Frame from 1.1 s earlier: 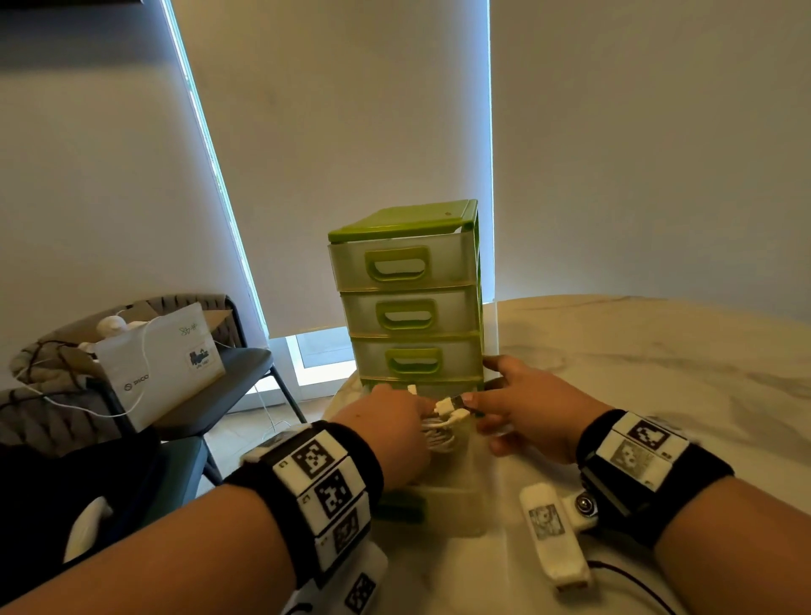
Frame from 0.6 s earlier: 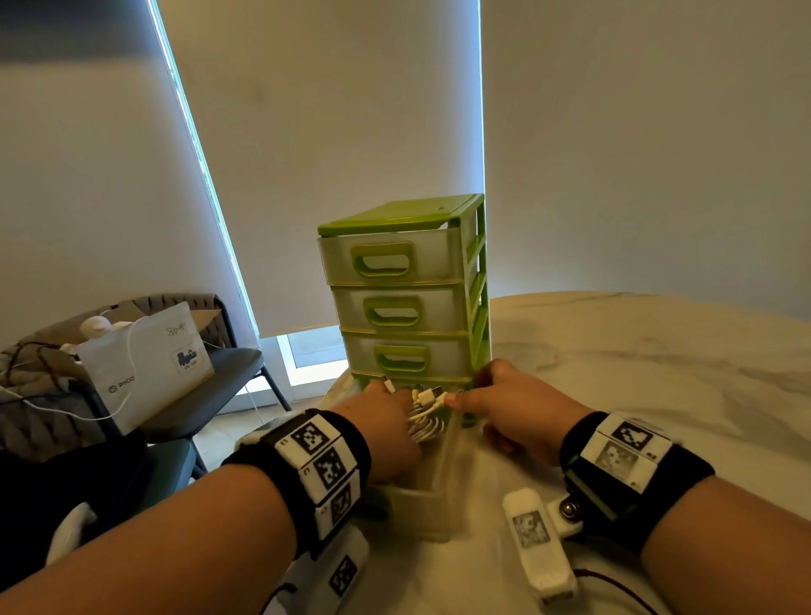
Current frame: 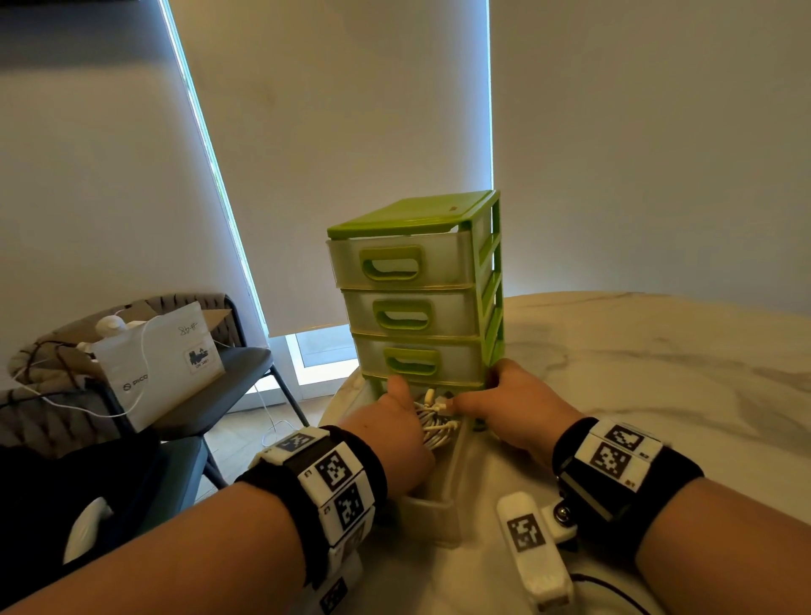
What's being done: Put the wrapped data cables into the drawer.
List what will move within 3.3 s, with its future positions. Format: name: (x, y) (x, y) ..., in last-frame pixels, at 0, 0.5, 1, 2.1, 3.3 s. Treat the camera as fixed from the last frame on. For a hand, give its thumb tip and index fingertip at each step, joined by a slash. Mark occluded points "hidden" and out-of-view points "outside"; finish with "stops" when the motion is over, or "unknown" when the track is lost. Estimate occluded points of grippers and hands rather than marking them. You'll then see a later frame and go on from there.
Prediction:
coiled white data cables: (433, 421) (430, 411) (434, 405) (413, 414) hidden
green plastic drawer cabinet: (417, 299) (418, 298) (431, 295) (435, 295) (429, 312)
translucent drawer with green handle: (428, 482) (428, 476) (413, 464) (402, 458) (448, 404)
left hand: (423, 440)/(405, 384) (426, 431)/(398, 397) (444, 408)/(421, 402) (379, 506)/(400, 428) (400, 398)/(396, 350)
right hand: (443, 400)/(467, 375) (433, 411)/(459, 372) (460, 371)/(476, 389) (460, 378)/(484, 319) (505, 391)/(489, 352)

